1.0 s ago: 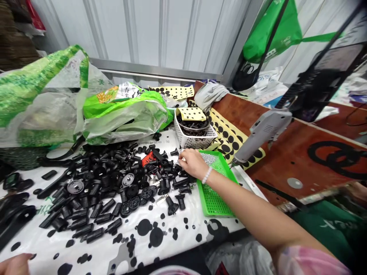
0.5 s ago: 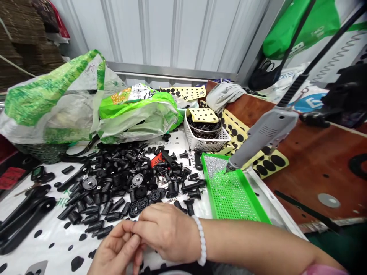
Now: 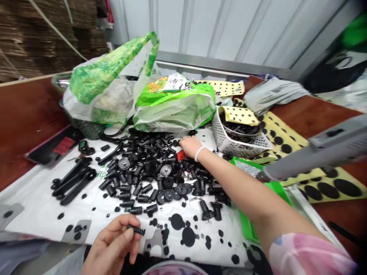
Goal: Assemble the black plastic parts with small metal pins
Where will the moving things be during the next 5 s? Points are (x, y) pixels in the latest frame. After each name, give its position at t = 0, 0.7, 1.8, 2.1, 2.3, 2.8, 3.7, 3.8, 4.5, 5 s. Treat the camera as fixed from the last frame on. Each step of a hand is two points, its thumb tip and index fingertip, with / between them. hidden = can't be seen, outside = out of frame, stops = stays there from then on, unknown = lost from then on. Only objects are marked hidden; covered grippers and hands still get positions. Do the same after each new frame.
black plastic sleeve: hidden (169, 222) (173, 235) (177, 239) (177, 231) (179, 231) (178, 235) (178, 237) (173, 239) (176, 243)
right hand: (178, 149)/(178, 144) (161, 238)/(162, 219) (181, 240)/(171, 226) (188, 245)/(177, 234) (185, 240)/(177, 224) (180, 233)/(174, 234) (179, 237)/(171, 237) (180, 238)/(172, 242) (177, 250)/(171, 232) (178, 243)/(173, 247)

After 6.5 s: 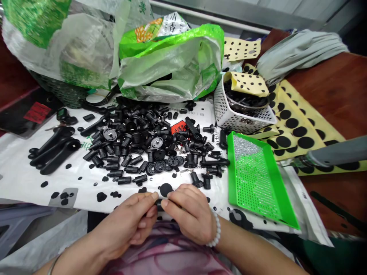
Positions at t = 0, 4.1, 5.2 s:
black plastic sleeve: (161, 204) (240, 183) (242, 186)
right hand: (174, 210)/(162, 204) (239, 186)/(234, 176) (243, 193)/(240, 177)

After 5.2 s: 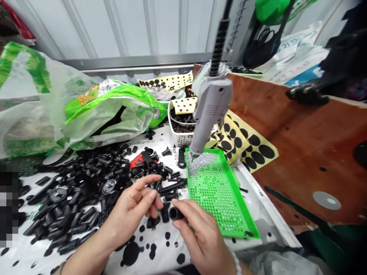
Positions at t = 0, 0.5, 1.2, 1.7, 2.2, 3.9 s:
black plastic sleeve: (175, 213) (136, 239) (123, 243) (127, 247) (124, 249) hidden
left hand: (157, 189)/(160, 181) (116, 223)/(121, 217) (113, 242)/(116, 241) (113, 252)/(112, 257) (111, 254)/(112, 258) unknown
right hand: (179, 221)/(171, 204) (138, 245)/(132, 231) (132, 247)/(118, 238) (127, 254)/(124, 247) (125, 253)/(121, 248) (171, 173)/(171, 166)

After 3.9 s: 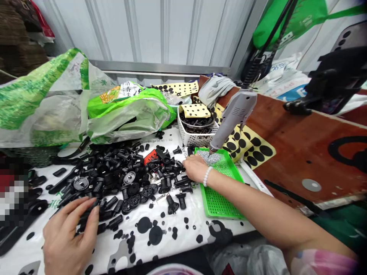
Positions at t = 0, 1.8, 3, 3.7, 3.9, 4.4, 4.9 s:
black plastic sleeve: hidden hidden (155, 214) (164, 209) (165, 211) (165, 215) (165, 221)
pin with black spring: hidden hidden (154, 205) (156, 211) (157, 212) hidden hidden
right hand: (183, 169)/(182, 163) (175, 235)/(168, 226) (155, 222)/(154, 216) (168, 215)/(164, 206) (168, 217)/(161, 203) (171, 221)/(168, 208) (168, 219)/(163, 218)

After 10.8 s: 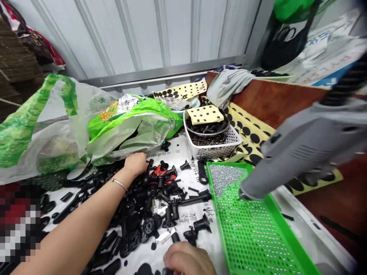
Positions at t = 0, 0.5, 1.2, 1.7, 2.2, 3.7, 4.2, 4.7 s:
black plastic sleeve: hidden (140, 164) outside outside outside hidden hidden hidden
small metal pin: hidden hidden hidden hidden hidden (154, 250) (190, 188) (182, 197)
left hand: (150, 161)/(148, 156) (144, 169)/(144, 161) outside outside outside unknown

